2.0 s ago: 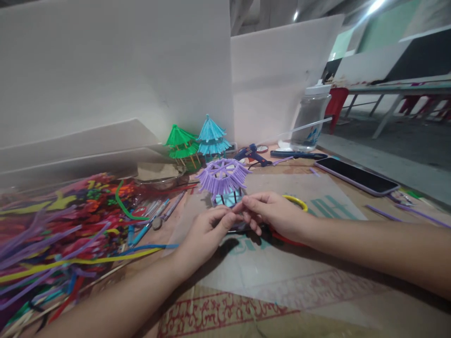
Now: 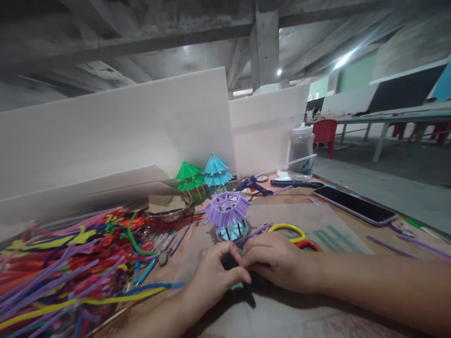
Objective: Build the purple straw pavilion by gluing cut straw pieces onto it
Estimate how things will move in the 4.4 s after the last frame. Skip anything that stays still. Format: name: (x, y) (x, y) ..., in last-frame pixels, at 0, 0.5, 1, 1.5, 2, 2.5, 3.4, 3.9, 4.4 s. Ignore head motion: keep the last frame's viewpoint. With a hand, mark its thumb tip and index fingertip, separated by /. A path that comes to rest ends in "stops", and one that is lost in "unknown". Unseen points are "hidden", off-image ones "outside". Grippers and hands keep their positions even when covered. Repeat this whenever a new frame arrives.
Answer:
purple straw pavilion: (228, 216) (228, 216) (229, 215) (229, 218) (230, 218) (230, 216) (224, 220) (225, 222) (219, 219)
left hand: (257, 271)/(239, 269) (216, 236)/(212, 249) (214, 235)/(214, 235) (225, 239)/(227, 238) (224, 240)/(227, 240) (217, 235)/(220, 234) (205, 229)/(217, 220) (207, 229)/(218, 213) (207, 226)/(215, 222)
right hand: (244, 265)/(245, 273) (268, 257)/(270, 271) (267, 222)/(274, 227) (244, 220)/(248, 229) (246, 218)/(251, 223) (244, 227)/(247, 224) (243, 222)/(248, 232) (242, 232)/(245, 236) (239, 233)/(241, 240)

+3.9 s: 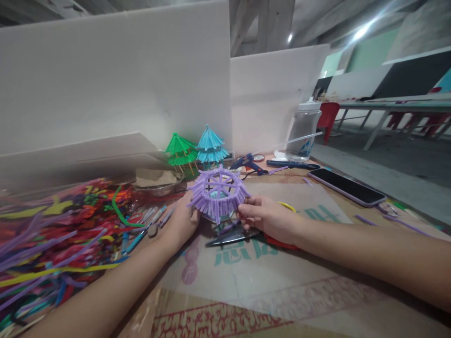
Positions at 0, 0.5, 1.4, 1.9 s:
left hand: (200, 204)/(211, 189) (199, 202)/(208, 198) (208, 210)/(209, 211) (212, 212)/(212, 212)

